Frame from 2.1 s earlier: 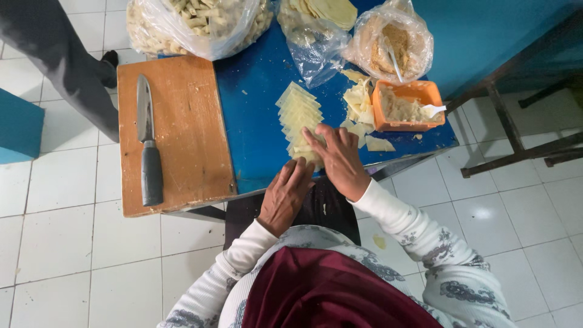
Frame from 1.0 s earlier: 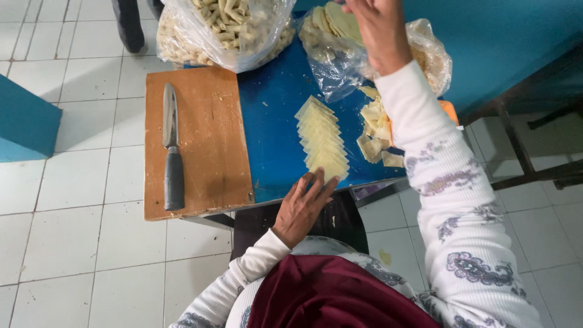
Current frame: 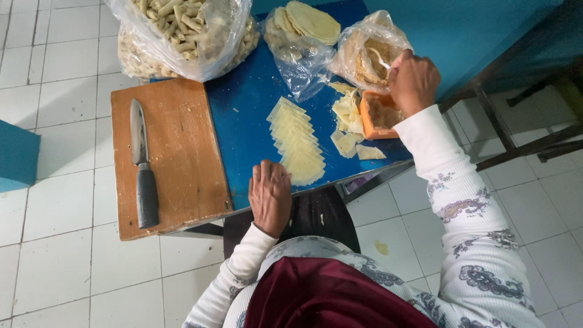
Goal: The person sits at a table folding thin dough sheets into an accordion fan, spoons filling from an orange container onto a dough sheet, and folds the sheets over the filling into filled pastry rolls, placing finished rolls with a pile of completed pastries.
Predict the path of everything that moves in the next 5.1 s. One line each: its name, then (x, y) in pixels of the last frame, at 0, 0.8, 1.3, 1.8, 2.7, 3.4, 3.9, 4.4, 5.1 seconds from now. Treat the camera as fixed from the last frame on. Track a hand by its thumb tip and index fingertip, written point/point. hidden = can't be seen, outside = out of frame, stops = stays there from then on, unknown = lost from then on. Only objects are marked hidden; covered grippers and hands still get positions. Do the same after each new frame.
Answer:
white plastic spoon: (382, 61) (392, 67) (325, 157) (315, 171) (375, 74) (372, 94) stops
thin dough wrapper: (304, 169) (304, 169) (304, 169) (304, 169) (304, 169) (304, 177) (302, 180) stops
left hand: (288, 178)/(282, 175) (291, 173)/(288, 168) (289, 177)/(286, 168) (288, 180)/(281, 163) (298, 198)/(293, 176) (297, 199)/(292, 181) (297, 200)/(292, 182) (298, 202)/(296, 187) (299, 191)/(296, 186)
right hand: (394, 71)/(397, 68) (407, 72)/(406, 69) (344, 159)/(341, 154) (335, 173)/(328, 167) (387, 72)/(386, 75) (324, 186)/(318, 178) (318, 190)/(309, 179) (311, 186)/(309, 183) (308, 190)/(303, 182)

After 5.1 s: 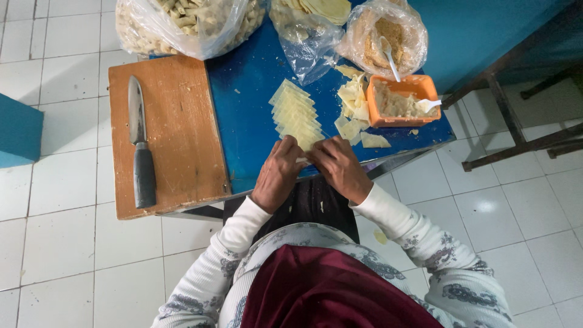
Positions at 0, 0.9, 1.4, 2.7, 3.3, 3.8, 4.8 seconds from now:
white plastic spoon: (390, 59) (390, 59) (390, 59) (387, 61) (395, 63) (404, 56) (322, 151)
thin dough wrapper: (303, 160) (298, 155) (295, 150) hidden hidden hidden hidden
left hand: (304, 162)/(301, 156) (291, 151)/(291, 149) (300, 181)/(296, 158) (306, 192)/(307, 168) (304, 183)/(304, 165) (294, 166)/(283, 157) (290, 166)/(284, 165)
right hand: (314, 162)/(308, 153) (310, 158)/(303, 150) (313, 142)/(291, 122) (391, 79)/(399, 68) (405, 68)/(402, 65) (418, 70)/(418, 63) (343, 154)/(336, 148)

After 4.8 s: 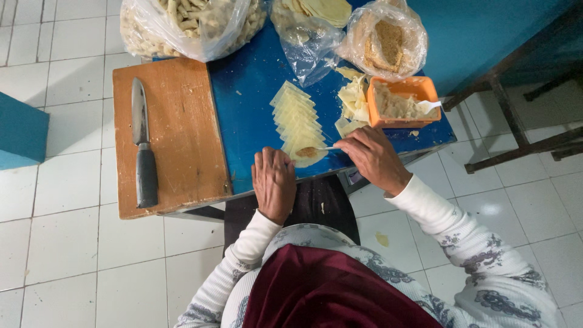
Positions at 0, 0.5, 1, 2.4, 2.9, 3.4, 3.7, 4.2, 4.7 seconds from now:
white plastic spoon: (323, 149) (331, 143) (391, 49) (387, 64) stops
left hand: (292, 164)/(286, 163) (292, 159)/(289, 156) (298, 160)/(291, 148) (304, 170)/(298, 152) (295, 147)/(296, 147) (296, 154)/(296, 150) (293, 150)/(294, 147) (296, 151)/(294, 145) (292, 156)/(289, 142)
right hand: (344, 151)/(338, 145) (354, 145)/(350, 139) (402, 52)/(399, 47) (316, 153)/(314, 148) (311, 145)/(308, 140) (308, 154)/(307, 146) (305, 150)/(305, 144) (305, 150)/(304, 144) (313, 151)/(300, 135)

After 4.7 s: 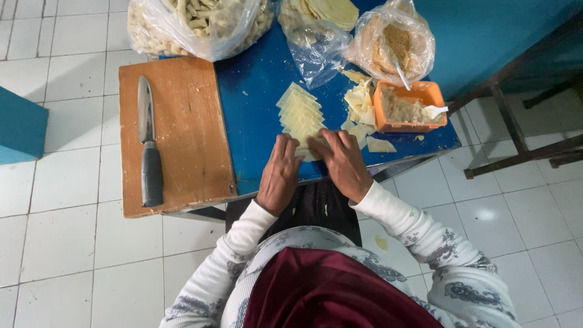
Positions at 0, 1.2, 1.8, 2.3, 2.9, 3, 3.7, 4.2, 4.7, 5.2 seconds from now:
white plastic spoon: (399, 70) hidden (402, 62) (409, 72) (409, 66) (397, 80) (329, 147) (368, 106) (399, 69) (399, 69)
left hand: (301, 159)/(299, 144) (313, 185)/(315, 156) (320, 187)/(324, 160) (319, 183)/(324, 158) (307, 164)/(302, 150) (302, 160)/(291, 149) (298, 155)/(292, 150) (296, 154)/(293, 152) (296, 153)/(295, 151) (301, 151)/(302, 146)

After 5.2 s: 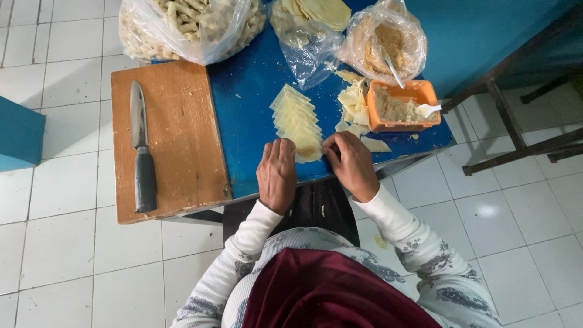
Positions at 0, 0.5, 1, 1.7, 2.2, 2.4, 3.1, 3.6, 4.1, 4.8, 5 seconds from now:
white plastic spoon: (392, 68) (392, 68) (392, 68) (392, 68) (392, 68) (392, 68) (392, 68) (388, 67) (383, 65) (398, 59) (401, 58)
thin dough wrapper: (307, 149) (306, 152) (305, 144) (303, 147) (301, 146) (298, 145) (297, 138) hidden hidden hidden hidden
left hand: (290, 153)/(290, 148) (305, 162)/(297, 143) (298, 144)/(299, 142) (298, 146)/(299, 142) (294, 139)/(295, 139) (288, 147)/(288, 141) (301, 170)/(296, 144) (302, 170)/(299, 146) (307, 172)/(306, 149) (315, 174)/(315, 152) (314, 172)/(314, 151)
right hand: (325, 150)/(329, 145) (321, 155)/(314, 146) (314, 141)/(311, 137) (310, 146)/(309, 140) (306, 145)/(305, 138) (308, 146)/(302, 135) (290, 132)/(274, 108) outside (388, 83)/(396, 72) (411, 66)/(408, 63) (416, 67)/(413, 62)

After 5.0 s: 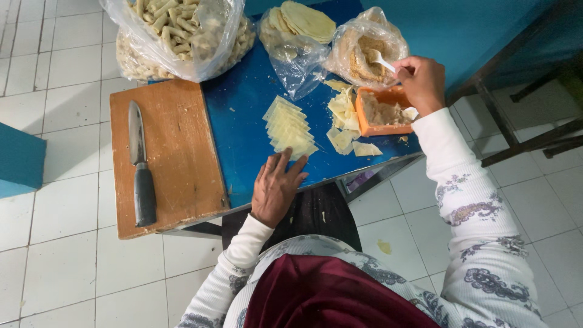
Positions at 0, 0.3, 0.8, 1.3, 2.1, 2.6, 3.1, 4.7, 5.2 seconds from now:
white plastic spoon: (383, 62) (378, 74) (315, 146) (310, 146) (375, 66) stops
thin dough wrapper: (298, 147) (298, 147) (298, 147) (298, 147) (303, 148) (301, 152) (301, 148) (293, 143) (293, 134)
left hand: (304, 175)/(304, 154) (288, 162)/(279, 152) (281, 159)/(277, 157) (283, 154)/(280, 153) (296, 160)/(290, 145) (298, 162)/(291, 144) (296, 156)/(293, 147) (280, 152)/(282, 141) (294, 167)/(289, 144)
right hand: (398, 69)/(394, 64) (392, 83)/(388, 78) (332, 147)/(328, 142) (338, 149)/(327, 141) (337, 127)/(331, 123) (314, 154)/(309, 144) (306, 143)/(305, 140) (301, 139)/(287, 124) (281, 125)/(269, 102)

